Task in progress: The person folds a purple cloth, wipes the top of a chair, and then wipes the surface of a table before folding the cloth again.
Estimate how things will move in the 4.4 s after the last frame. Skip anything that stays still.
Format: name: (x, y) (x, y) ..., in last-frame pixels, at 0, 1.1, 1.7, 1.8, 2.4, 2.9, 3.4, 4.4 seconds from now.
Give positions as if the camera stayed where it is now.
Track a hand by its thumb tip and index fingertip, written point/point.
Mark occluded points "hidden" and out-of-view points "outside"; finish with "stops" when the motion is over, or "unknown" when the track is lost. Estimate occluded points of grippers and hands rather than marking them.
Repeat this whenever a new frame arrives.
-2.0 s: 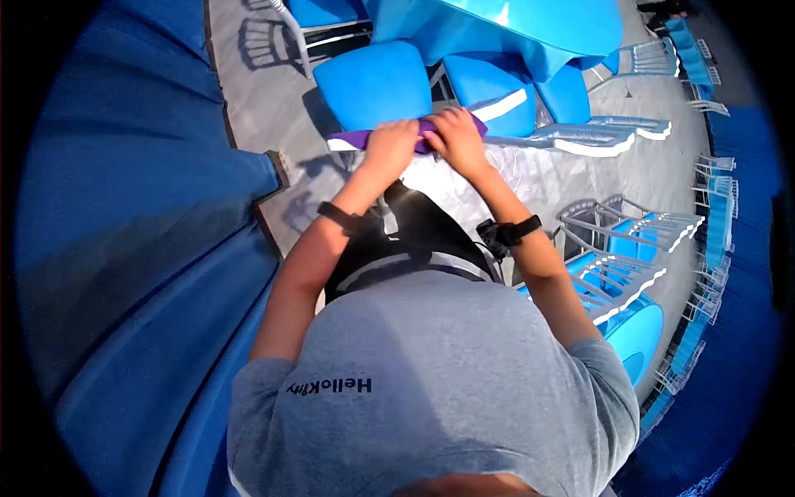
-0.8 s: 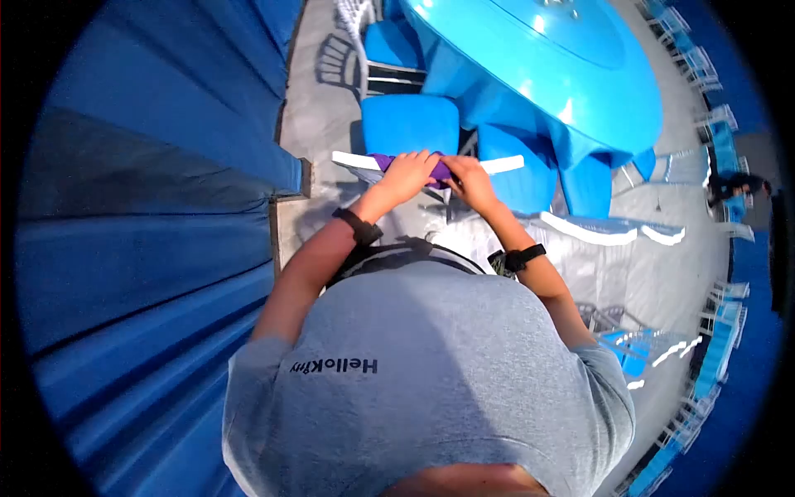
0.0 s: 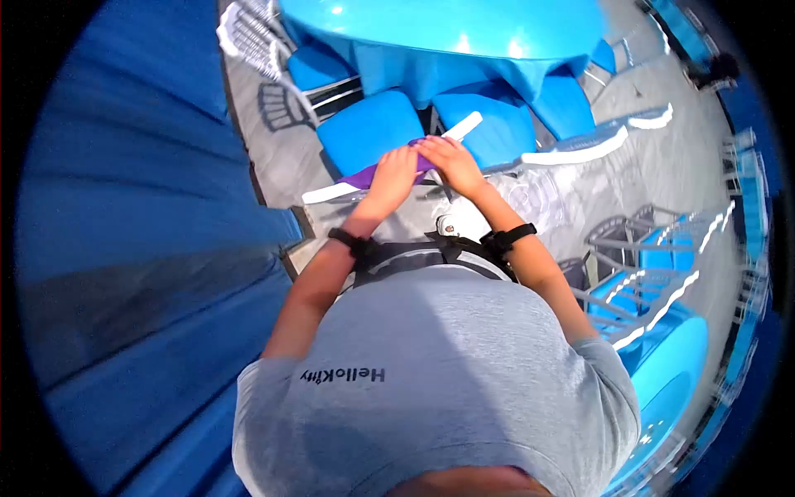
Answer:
purple cloth: (391, 170) (453, 140) (466, 121) (471, 121) (468, 124) (414, 159) (370, 183) (349, 189)
left hand: (415, 171)/(412, 153) (492, 117)/(482, 123) (476, 132)/(467, 135) (481, 129)/(471, 132) (474, 126)/(462, 125) (405, 167)/(403, 159) (359, 194)/(357, 177) (350, 195)/(347, 183)
right hand: (432, 164)/(417, 147) (459, 121)/(471, 107) (454, 129)/(464, 127) (455, 128)/(457, 129) (456, 128)/(461, 137) (396, 177)/(399, 185) (369, 207)/(371, 201) (362, 193)/(338, 174)

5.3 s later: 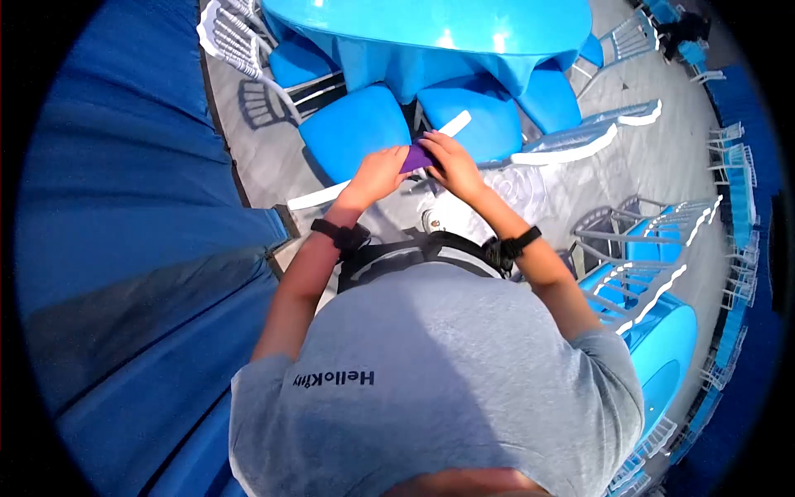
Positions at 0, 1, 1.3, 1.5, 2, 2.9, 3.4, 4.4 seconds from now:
purple cloth: (416, 158) (406, 156) (382, 157) (385, 149) (361, 141) (373, 131) (403, 127) (569, 151)
left hand: (407, 174)/(404, 153) (355, 172)/(352, 174) (339, 146)/(361, 136) (325, 151)/(339, 148) (363, 122)/(367, 116) (267, 149)/(261, 140) (270, 156)/(263, 151) (555, 126)/(555, 107)
right hand: (430, 164)/(425, 140) (420, 146)/(399, 121) (411, 137)/(387, 109) (422, 134)/(404, 111) (364, 121)/(364, 117) (498, 78)/(487, 81) (516, 86)/(507, 79) (587, 181)/(614, 177)

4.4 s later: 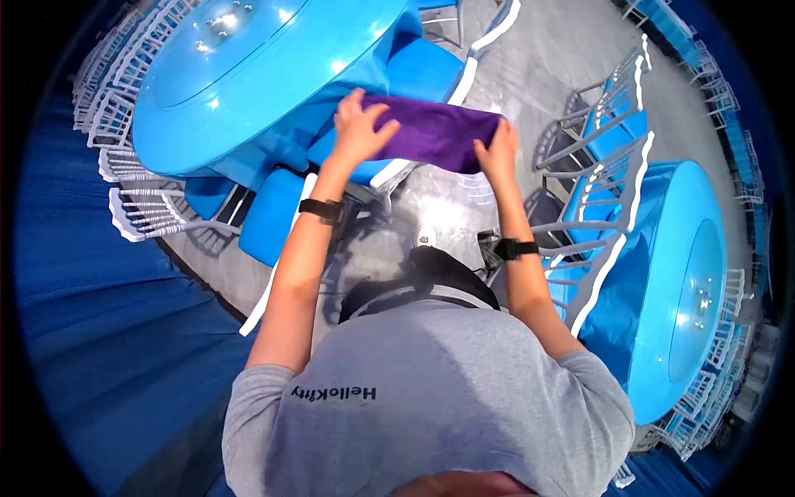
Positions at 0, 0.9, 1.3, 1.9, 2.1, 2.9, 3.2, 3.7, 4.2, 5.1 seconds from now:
purple cloth: (431, 133) (462, 95) (443, 119) (423, 139) (447, 118) (416, 121) (381, 108) (365, 143) (362, 148) (401, 82)
white chair with blue seat: (363, 168) (363, 168) (363, 168) (363, 168) (374, 131) (351, 138) (332, 138) stops
left hand: (393, 125)/(383, 106) (458, 104)/(451, 99) (439, 138)/(428, 129) (435, 146)/(412, 135) (456, 126)/(434, 114) (408, 150)/(397, 134) (379, 125)/(375, 122) (354, 151)/(350, 142) (361, 169)/(337, 150) (403, 94)/(394, 86)
right hand: (476, 142)/(501, 116) (468, 114)/(452, 86) (458, 132)/(435, 107) (436, 152)/(421, 136) (459, 128)/(441, 111) (425, 126)/(414, 128) (395, 116)/(381, 113) (377, 157)/(346, 142) (379, 150)/(353, 136) (411, 88)/(393, 72)

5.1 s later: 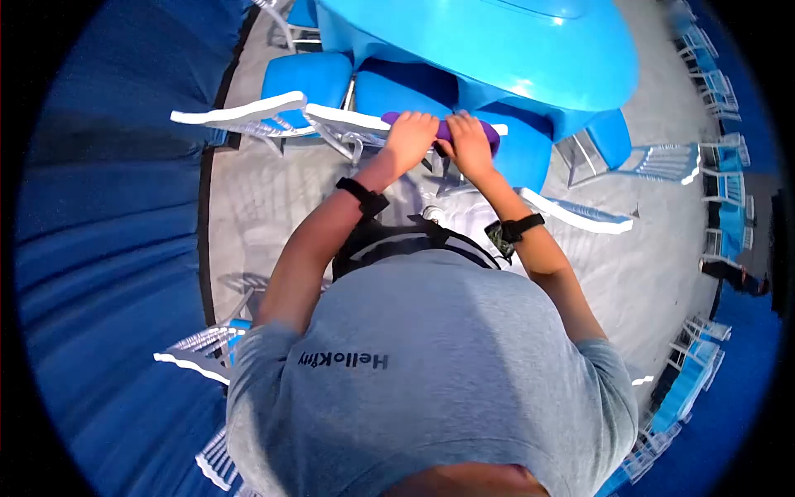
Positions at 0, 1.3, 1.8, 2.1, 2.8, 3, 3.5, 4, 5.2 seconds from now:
purple cloth: (442, 129) (479, 140) (460, 138) (466, 135) (581, 208) (598, 235) (574, 226) stops
left hand: (429, 136)/(434, 124) (484, 140)/(485, 133) (429, 128)/(418, 128) (458, 133)/(446, 129) (573, 204)/(585, 188) (585, 218)/(601, 200) (592, 228)/(588, 221) (581, 229)/(578, 217) (580, 208)/(590, 203)
right hand: (441, 141)/(450, 116) (481, 145)/(504, 127) (424, 130)/(455, 142) (487, 120)/(478, 120) (593, 213)/(577, 200) (594, 238)/(596, 230) (589, 218)/(591, 215) (582, 224)/(589, 231) (599, 245)/(592, 241)

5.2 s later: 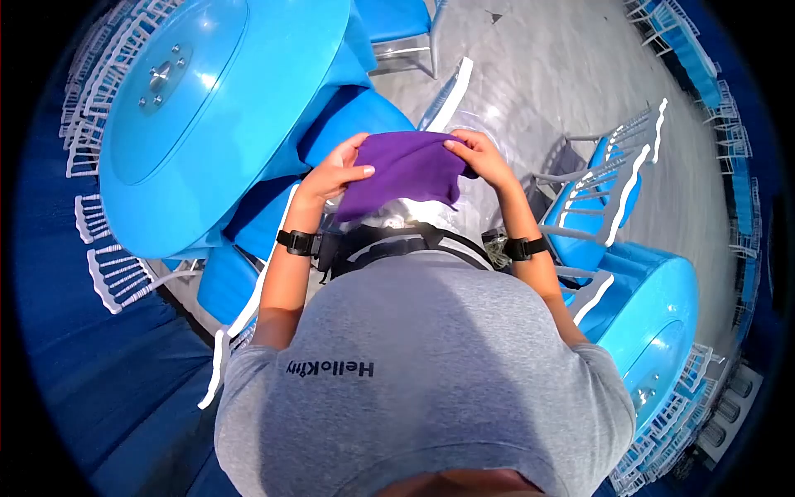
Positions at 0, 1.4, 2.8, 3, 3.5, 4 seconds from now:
purple cloth: (404, 170) (393, 178) (423, 140) (408, 133) (386, 114) (386, 82)
white chair with blue seat: (356, 125) (365, 140) (358, 137) (353, 127) (344, 132) (337, 128)
left hand: (377, 172)/(386, 145) (405, 188)/(406, 181) (396, 146)/(388, 168) (378, 136)/(370, 155) (357, 122)/(355, 142) (381, 72)/(368, 63)
right hand: (446, 143)/(441, 148) (401, 187)/(397, 170) (411, 142)/(413, 146) (399, 133)/(405, 138) (368, 104)/(376, 106) (401, 81)/(393, 79)

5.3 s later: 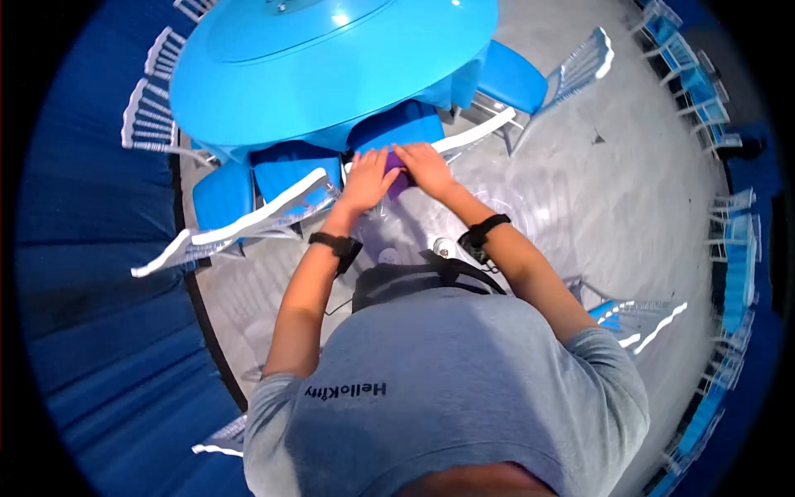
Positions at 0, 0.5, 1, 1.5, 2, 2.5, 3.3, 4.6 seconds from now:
purple cloth: (396, 170) (438, 161) (412, 156) (589, 117) (613, 112) (614, 59) (600, 60) (573, 98)
white chair with blue seat: (513, 78) (513, 78) (513, 78) (513, 78) (513, 78) (513, 78) (512, 78) (478, 93)
left hand: (395, 172)/(386, 149) (444, 145)/(429, 153) (409, 150)/(405, 152) (591, 108)/(586, 110) (612, 103)/(615, 106) (602, 49)/(599, 52) (599, 74)/(588, 72) (555, 116)/(550, 107)
right hand: (406, 166)/(395, 147) (449, 154)/(452, 134) (416, 163)/(412, 144) (588, 122)/(582, 115) (620, 115)/(613, 110) (631, 63)/(632, 61) (604, 68)/(592, 68) (570, 100)/(563, 106)

